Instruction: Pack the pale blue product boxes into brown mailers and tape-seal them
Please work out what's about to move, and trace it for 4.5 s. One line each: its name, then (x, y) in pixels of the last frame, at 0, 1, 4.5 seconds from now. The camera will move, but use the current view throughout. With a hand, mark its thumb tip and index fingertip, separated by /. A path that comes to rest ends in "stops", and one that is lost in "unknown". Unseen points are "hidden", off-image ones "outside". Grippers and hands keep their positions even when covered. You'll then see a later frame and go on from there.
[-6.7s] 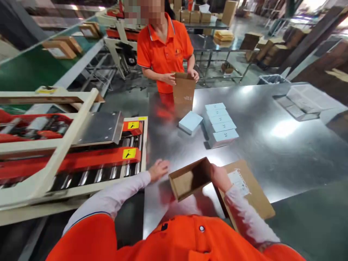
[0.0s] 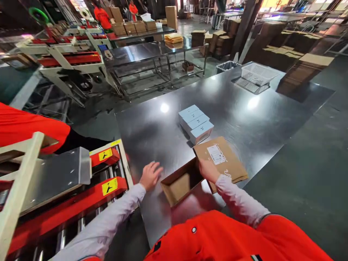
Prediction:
brown cardboard mailer: (220, 161) (220, 161) (176, 194)
pale blue product box: (202, 132) (178, 177) hidden
left hand: (167, 169)/(169, 163) (162, 201)/(154, 189) (178, 169)/(170, 160)
right hand: (200, 162)/(198, 164) (193, 163)/(190, 160) (177, 189)/(177, 181)

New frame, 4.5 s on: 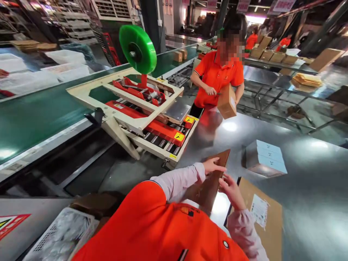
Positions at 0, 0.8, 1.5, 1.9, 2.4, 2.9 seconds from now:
brown cardboard mailer: (209, 183) (204, 188) (210, 181) (212, 184) (214, 173) (217, 173)
left hand: (227, 171)/(223, 161) (217, 168)/(213, 168) (222, 163)/(223, 156) (215, 179)/(230, 175) (229, 152)/(231, 149) (255, 166)/(262, 159)
right hand: (220, 180)/(218, 176) (207, 189)/(209, 183) (189, 192)/(197, 189) (238, 173)/(230, 180) (235, 180)/(232, 177) (239, 178)/(233, 172)

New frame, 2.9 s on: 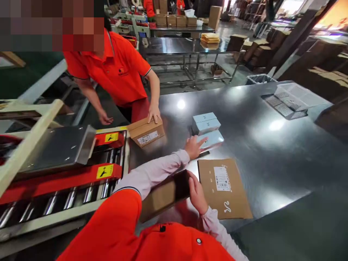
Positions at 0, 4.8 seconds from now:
brown cardboard mailer: (224, 187) (158, 228)
left hand: (202, 149)/(204, 138) (155, 202)/(151, 209)
right hand: (190, 179)/(186, 171) (163, 247)/(162, 231)

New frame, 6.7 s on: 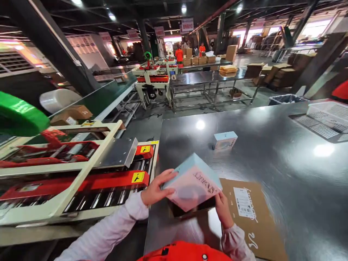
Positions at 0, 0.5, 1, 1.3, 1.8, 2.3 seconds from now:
brown cardboard mailer: (193, 208) (181, 211) (185, 209) (167, 162) (136, 160) hidden
brown cardboard mailer: (249, 216) (249, 216) (249, 216) (249, 216) (249, 216) (222, 206)
pale blue product box: (192, 183) (185, 206) hidden hidden hidden hidden
left hand: (175, 190)/(179, 174) (182, 231)/(173, 223) (184, 228)/(178, 197) (166, 210)/(164, 196) (168, 213)/(171, 206) (211, 212)/(208, 196)

